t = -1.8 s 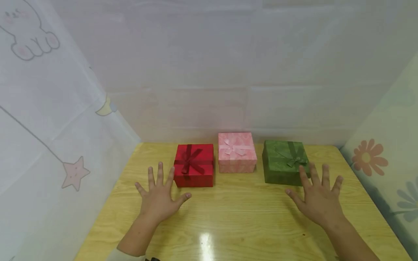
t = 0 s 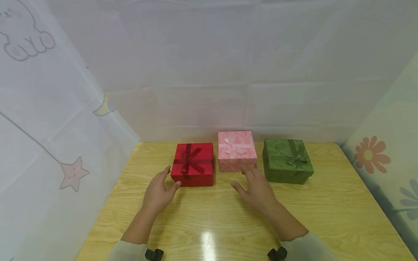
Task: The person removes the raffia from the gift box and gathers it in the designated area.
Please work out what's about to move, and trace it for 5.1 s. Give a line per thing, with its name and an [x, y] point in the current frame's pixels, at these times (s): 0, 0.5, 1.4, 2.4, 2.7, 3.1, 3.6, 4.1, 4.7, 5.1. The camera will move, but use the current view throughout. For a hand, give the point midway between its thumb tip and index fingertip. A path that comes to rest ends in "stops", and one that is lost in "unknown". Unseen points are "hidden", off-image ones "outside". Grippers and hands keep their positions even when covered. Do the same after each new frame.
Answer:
red gift box lid: [193, 159] [193, 159] [193, 160] [192, 156] [192, 155] [193, 153] [193, 153] [194, 149] [193, 157] [191, 161]
left hand: [170, 174] [171, 173] [171, 171] [170, 168] [169, 166] [169, 165] [168, 165] [168, 164] [163, 165] [160, 168]
right hand: [231, 176] [217, 174] [205, 171] [205, 167] [205, 166] [206, 164] [208, 162] [210, 159] [207, 167] [205, 172]

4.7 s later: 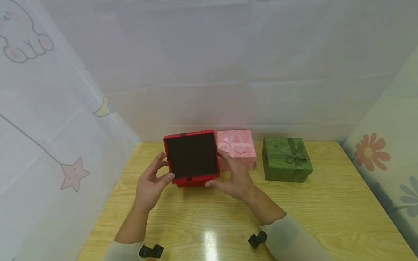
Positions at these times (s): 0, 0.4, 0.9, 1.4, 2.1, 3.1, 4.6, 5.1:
red gift box lid: [192, 157] [190, 160] [187, 163] [181, 166] [168, 174] [151, 182] [148, 191] [148, 191]
left hand: [162, 165] [159, 168] [160, 174] [153, 177] [141, 187] [124, 195] [124, 200] [125, 201]
right hand: [205, 166] [204, 171] [202, 172] [195, 174] [183, 181] [165, 189] [161, 198] [161, 199]

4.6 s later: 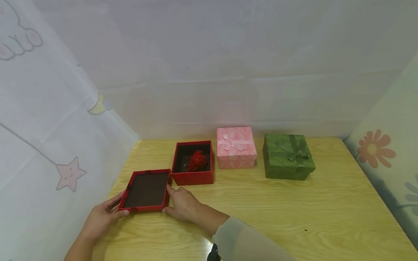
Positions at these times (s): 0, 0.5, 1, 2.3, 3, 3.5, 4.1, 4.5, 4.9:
left hand: [123, 200] [123, 201] [123, 201] [143, 178] [162, 172] [168, 166] [173, 163] stops
right hand: [160, 198] [160, 198] [160, 197] [165, 183] [178, 171] [183, 167] [187, 161] [186, 157] [186, 155]

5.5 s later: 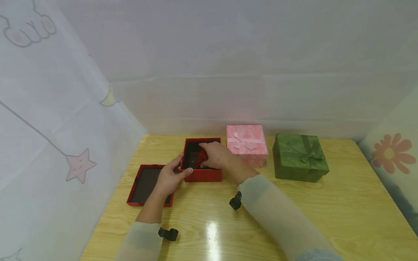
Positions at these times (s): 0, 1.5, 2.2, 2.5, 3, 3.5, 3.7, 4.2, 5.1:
red raffia bunch: [202, 158] [199, 156] [206, 151] [211, 152] [223, 157] [238, 163] [245, 165] [264, 172] [297, 184]
right hand: [195, 155] [194, 156] [200, 151] [204, 152] [215, 157] [231, 164] [236, 166] [256, 173] [289, 185]

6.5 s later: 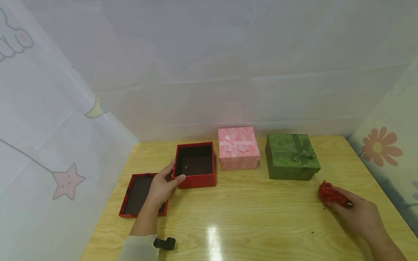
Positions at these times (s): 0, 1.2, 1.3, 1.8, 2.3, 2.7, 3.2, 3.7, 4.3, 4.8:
left hand: [174, 168] [177, 164] [180, 164] [195, 165] [209, 161] [214, 156] [219, 154] [220, 153] [220, 151] [220, 146]
right hand: [326, 197] [317, 183] [313, 181] [287, 170] [264, 159] [256, 155] [250, 152] [248, 151] [248, 151] [249, 146]

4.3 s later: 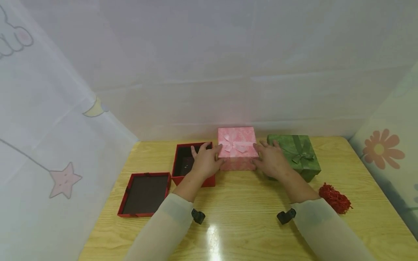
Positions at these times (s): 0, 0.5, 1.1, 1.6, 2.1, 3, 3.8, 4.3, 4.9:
pink gift box lid: [238, 144] [238, 139] [236, 139] [237, 141] [241, 145] [231, 155] [220, 167] [214, 178] [206, 195]
left hand: [219, 152] [219, 147] [212, 145] [210, 150] [208, 153] [200, 160] [192, 178] [187, 189] [179, 208]
right hand: [248, 152] [248, 147] [251, 148] [255, 153] [258, 151] [252, 161] [237, 178] [230, 188] [222, 205]

